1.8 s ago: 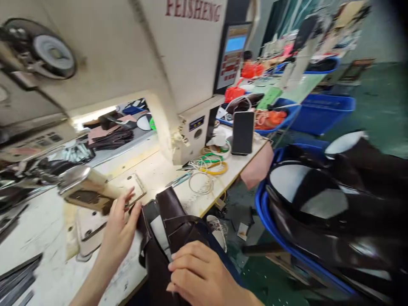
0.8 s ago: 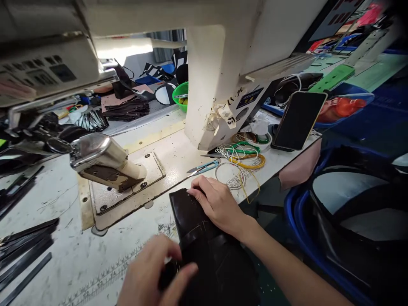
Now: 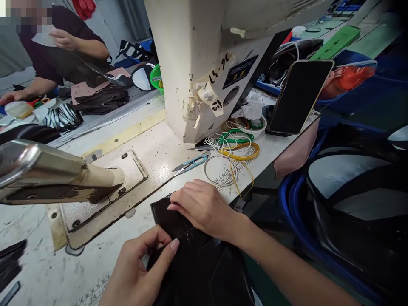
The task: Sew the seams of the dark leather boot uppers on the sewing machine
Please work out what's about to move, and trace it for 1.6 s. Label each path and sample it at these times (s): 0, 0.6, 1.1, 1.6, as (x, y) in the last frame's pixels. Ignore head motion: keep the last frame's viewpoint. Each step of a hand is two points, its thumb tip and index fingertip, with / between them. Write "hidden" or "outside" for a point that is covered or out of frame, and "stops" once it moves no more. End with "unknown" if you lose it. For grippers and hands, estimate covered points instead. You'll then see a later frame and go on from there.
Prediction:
left hand: (177, 238)/(166, 261) (175, 241)/(158, 266) (175, 241)/(160, 264) (176, 238)/(163, 259)
right hand: (168, 204)/(175, 207) (170, 202)/(177, 207) (169, 201)/(176, 205) (203, 232)/(198, 231)

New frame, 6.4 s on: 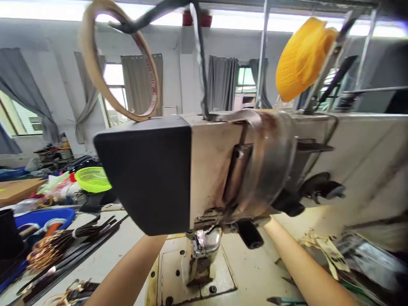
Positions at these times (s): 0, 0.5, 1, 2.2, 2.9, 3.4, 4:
dark leather boot upper: hidden hidden (236, 251) (208, 277) (212, 268) (209, 272) (216, 271)

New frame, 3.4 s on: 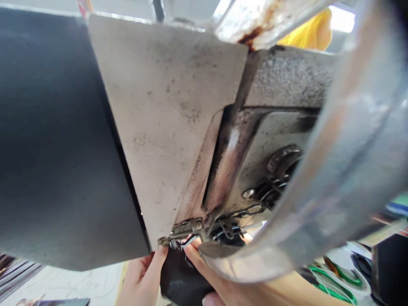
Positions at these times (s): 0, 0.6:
dark leather boot upper: (185, 281) (191, 286)

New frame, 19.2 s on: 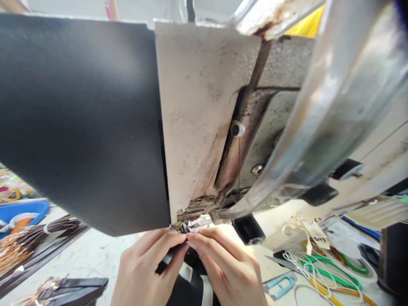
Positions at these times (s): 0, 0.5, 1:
dark leather boot upper: (191, 283) (193, 271) (197, 264)
right hand: (202, 244)/(187, 239) (208, 253)/(196, 250) unknown

